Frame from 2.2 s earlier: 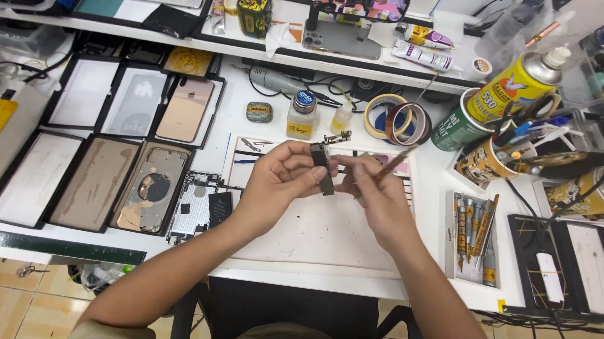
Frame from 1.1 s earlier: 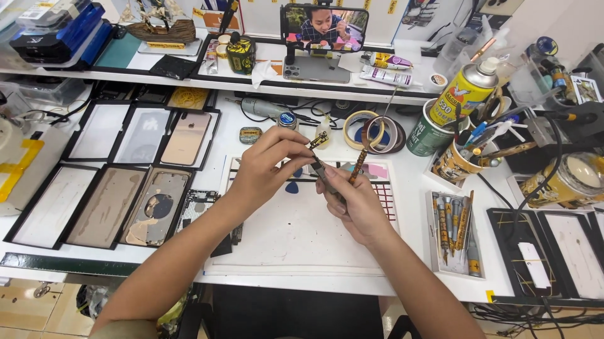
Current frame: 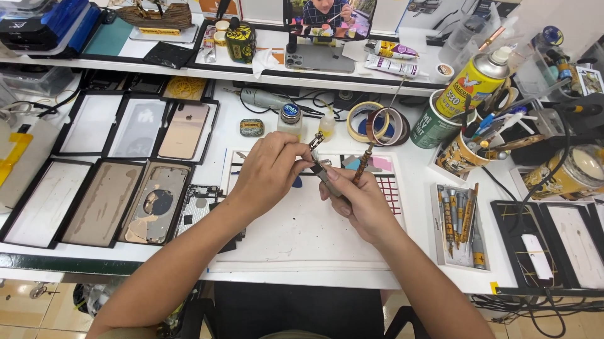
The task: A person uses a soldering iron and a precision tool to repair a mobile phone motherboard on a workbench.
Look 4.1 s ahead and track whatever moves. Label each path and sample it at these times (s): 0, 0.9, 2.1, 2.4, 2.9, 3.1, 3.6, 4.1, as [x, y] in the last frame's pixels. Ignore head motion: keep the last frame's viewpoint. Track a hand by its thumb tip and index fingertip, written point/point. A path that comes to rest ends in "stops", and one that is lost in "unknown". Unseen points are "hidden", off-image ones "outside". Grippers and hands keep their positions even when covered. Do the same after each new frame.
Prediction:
left hand: [308, 158]/[306, 155] [314, 167]/[319, 162] [314, 167]/[315, 166] [318, 170]/[318, 159] [321, 174]/[329, 169] [324, 178]/[320, 170] [318, 172]/[320, 163] [310, 170]/[312, 151]
right hand: [327, 172]/[313, 166] [330, 171]/[316, 165] [334, 172]/[321, 174] [339, 168]/[322, 167] [336, 169]/[321, 166] [336, 168]/[319, 166] [327, 172]/[313, 160] [330, 171]/[316, 160]

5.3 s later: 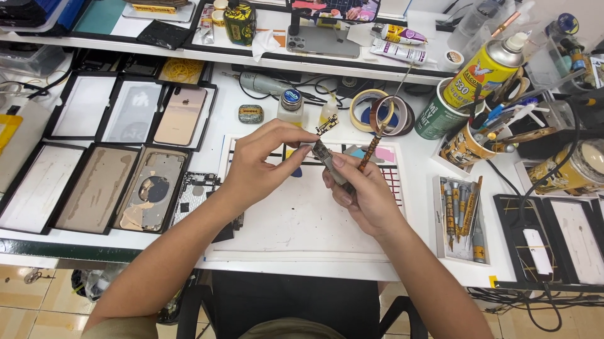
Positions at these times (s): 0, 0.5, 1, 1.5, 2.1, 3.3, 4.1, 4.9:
phone motherboard: [327, 159] [324, 160] [318, 161] [314, 165] [328, 161] [327, 156] [318, 168] [317, 176]
orange patterned precision knife: [369, 153] [364, 157] [354, 162] [356, 158] [368, 149] [372, 153] [370, 153] [376, 160]
left hand: [309, 147]/[318, 135] [302, 143]/[309, 128] [299, 149]/[315, 144] [299, 140]/[309, 131] [163, 318]/[169, 319] [104, 302]/[95, 319] [308, 139]/[315, 148] [306, 152]/[318, 158]
right hand: [335, 160]/[318, 148] [329, 161]/[317, 152] [327, 164]/[315, 159] [325, 167]/[311, 164] [337, 162]/[333, 179] [340, 165]/[324, 155] [329, 176]/[317, 171] [339, 187]/[324, 179]

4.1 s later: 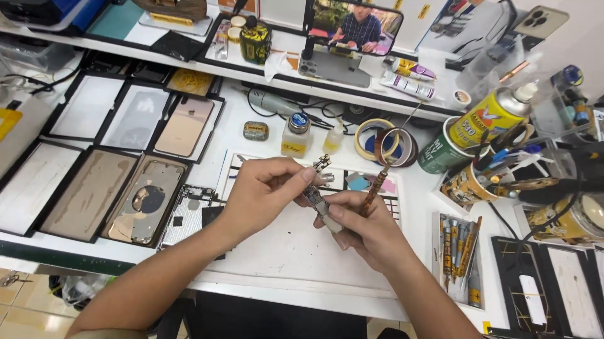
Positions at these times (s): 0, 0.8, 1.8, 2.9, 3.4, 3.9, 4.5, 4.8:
phone motherboard: [320, 202] [319, 213] [330, 212] stops
orange patterned precision knife: [374, 191] [381, 203] [440, 242] [376, 277] stops
left hand: [313, 174]/[319, 183] [310, 188]/[321, 194] [319, 226]/[313, 204] [325, 237]/[331, 211] stops
right hand: [330, 210]/[318, 203] [340, 226]/[325, 215] [483, 244]/[446, 212] [335, 252]/[339, 240] stops

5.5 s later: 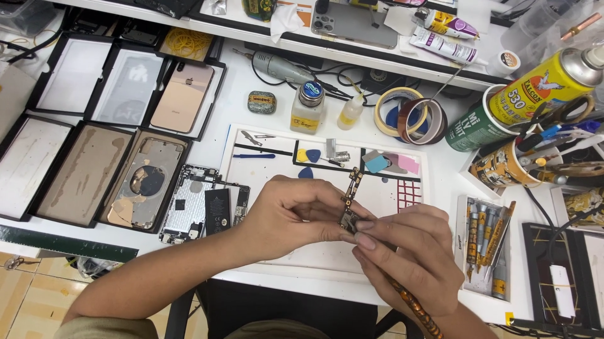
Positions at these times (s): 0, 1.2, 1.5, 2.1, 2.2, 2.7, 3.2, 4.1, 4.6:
phone motherboard: [350, 218] [358, 210] [356, 207] stops
orange patterned precision knife: [408, 299] [405, 325] [407, 325] [404, 317] [405, 318] [402, 317] stops
left hand: [347, 239]/[349, 217] [350, 224]/[350, 206] [349, 218]/[348, 201] stops
right hand: [356, 243]/[364, 239] [349, 261]/[356, 253] [347, 255]/[353, 246] [346, 249]/[352, 240] [346, 248]/[352, 239] [343, 246]/[351, 240] stops

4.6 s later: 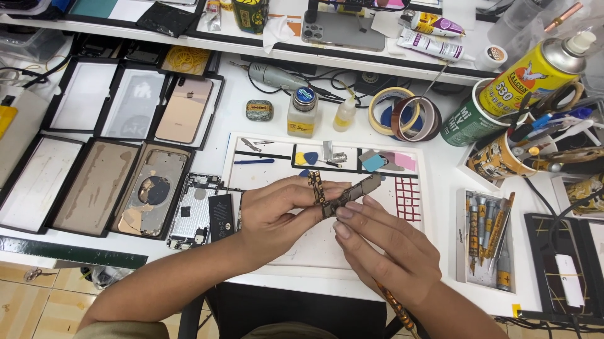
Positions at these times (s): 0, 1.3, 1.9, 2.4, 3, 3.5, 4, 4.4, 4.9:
phone motherboard: [344, 197] [346, 199] [346, 202] [345, 202] [348, 202] [354, 199] [348, 168] [343, 184] [337, 185]
orange patterned precision knife: [388, 297] [386, 302] [383, 298] [384, 298] [384, 294] [476, 258] [442, 217] [408, 229] [408, 230]
left hand: [335, 207]/[332, 195] [333, 209]/[335, 198] [335, 212]/[337, 201] [335, 210]/[335, 199] [336, 212]/[338, 202] [345, 216]/[345, 190] [336, 175]/[332, 157] [338, 194]/[336, 178] [322, 154]/[331, 168]
right hand: [336, 234]/[340, 228] [339, 232]/[340, 228] [341, 232]/[341, 229] [340, 239]/[342, 231] [342, 231]/[343, 227] [493, 217]/[489, 182] [399, 161]/[368, 161] [366, 180]/[360, 181] [363, 185]/[357, 185]

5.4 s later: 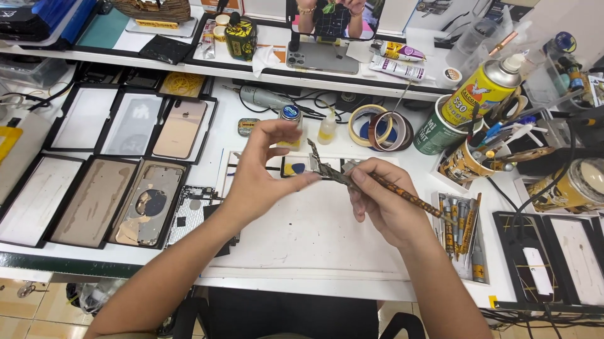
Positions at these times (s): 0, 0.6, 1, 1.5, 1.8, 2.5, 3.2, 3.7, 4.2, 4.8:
phone motherboard: [329, 171] [325, 171] [325, 174] [324, 181] [320, 181] [297, 168] [300, 175] stops
orange patterned precision knife: [404, 194] [398, 204] [398, 201] [401, 209] [400, 213] [408, 221] [394, 231] [396, 232] [393, 233] [391, 228]
left hand: [320, 182]/[293, 125] [317, 177]/[314, 165] [322, 186]/[321, 160] [322, 193]/[324, 164] [319, 188]/[322, 167] [310, 187]/[318, 171] [312, 199]/[321, 176] [310, 198]/[309, 195] [312, 196]/[310, 191] [311, 192]/[310, 194]
right hand: [355, 170]/[345, 181] [345, 178]/[333, 185] [342, 180]/[333, 197] [344, 186]/[333, 201] [349, 185]/[329, 200] [420, 188]/[355, 156] [349, 223]/[357, 200] [345, 215]/[347, 207] [343, 209]/[342, 200] [338, 205]/[341, 199]

